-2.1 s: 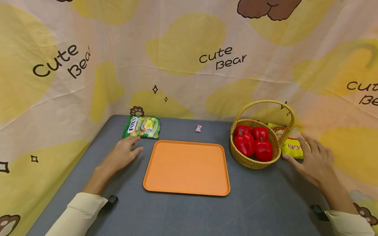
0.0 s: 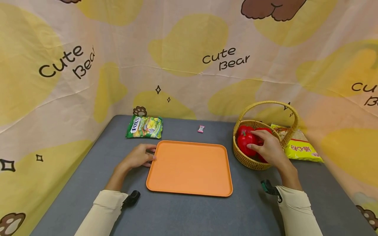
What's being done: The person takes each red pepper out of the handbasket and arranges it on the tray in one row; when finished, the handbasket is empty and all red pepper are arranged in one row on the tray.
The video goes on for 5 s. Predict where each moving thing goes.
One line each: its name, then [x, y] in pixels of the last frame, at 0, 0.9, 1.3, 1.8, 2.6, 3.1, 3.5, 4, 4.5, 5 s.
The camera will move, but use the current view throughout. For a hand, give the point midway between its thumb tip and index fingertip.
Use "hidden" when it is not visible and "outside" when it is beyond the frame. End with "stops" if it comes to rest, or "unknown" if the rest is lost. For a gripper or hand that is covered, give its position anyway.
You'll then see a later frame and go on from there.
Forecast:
red bell pepper: [247, 144] [243, 137] [232, 138] [215, 144] [189, 146] [177, 146] [173, 147] [175, 149] [169, 146] [167, 146]
right hand: [247, 139] [245, 133] [234, 136] [217, 142] [190, 144] [176, 143] [172, 144] [174, 148] [168, 144] [165, 145]

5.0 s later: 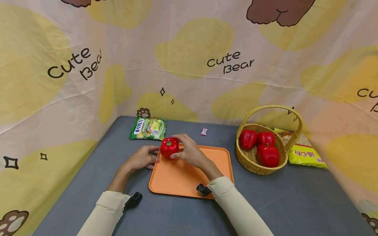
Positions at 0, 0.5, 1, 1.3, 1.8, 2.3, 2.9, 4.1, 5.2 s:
red bell pepper: [269, 156] [269, 156] [269, 156] [269, 156] [269, 156] [269, 156] [269, 156] [268, 156] [267, 147]
right hand: [169, 147] [168, 146] [174, 144] [187, 144] [216, 145] [243, 140] [267, 140] [266, 150] [264, 141]

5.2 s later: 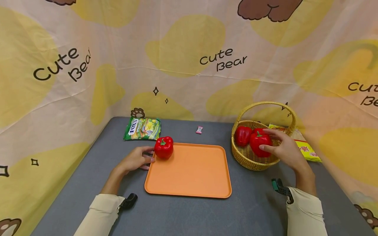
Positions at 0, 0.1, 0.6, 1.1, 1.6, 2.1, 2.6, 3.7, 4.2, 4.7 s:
red bell pepper: [260, 144] [260, 143] [250, 141] [237, 141] [220, 145] [201, 147] [188, 147] [183, 147] stops
right hand: [259, 138] [258, 137] [250, 136] [237, 139] [219, 144] [201, 147] [186, 147] [181, 146] [181, 146] [188, 145]

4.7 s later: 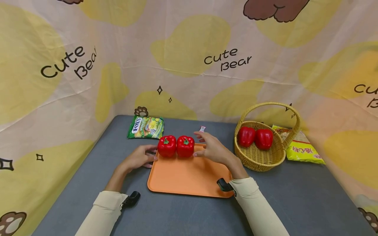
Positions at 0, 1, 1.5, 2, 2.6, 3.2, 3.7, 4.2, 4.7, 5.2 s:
red bell pepper: [246, 137] [246, 137] [246, 137] [246, 137] [245, 140] [245, 142] [247, 142] [251, 143] [254, 142] [244, 140]
right hand: [191, 144] [241, 139] [249, 128] [248, 127] [246, 133] [244, 138] [247, 135] [251, 137] [254, 138] [243, 138]

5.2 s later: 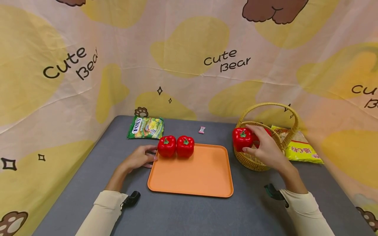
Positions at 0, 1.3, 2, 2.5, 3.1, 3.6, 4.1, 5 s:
red bell pepper: [243, 140] [209, 147] [204, 149] stops
right hand: [242, 138] [208, 147] [203, 148] [202, 148] [202, 147] [203, 147] [209, 144] [247, 130]

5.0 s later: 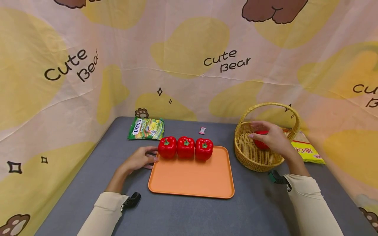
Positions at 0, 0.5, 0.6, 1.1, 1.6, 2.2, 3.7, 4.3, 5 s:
red bell pepper: [262, 140] [262, 139] [263, 139] [262, 139] [258, 143] [257, 143] [257, 144] [242, 144] [227, 149]
right hand: [248, 130] [254, 127] [255, 127] [257, 129] [256, 132] [256, 136] [255, 137] [240, 140] [225, 147]

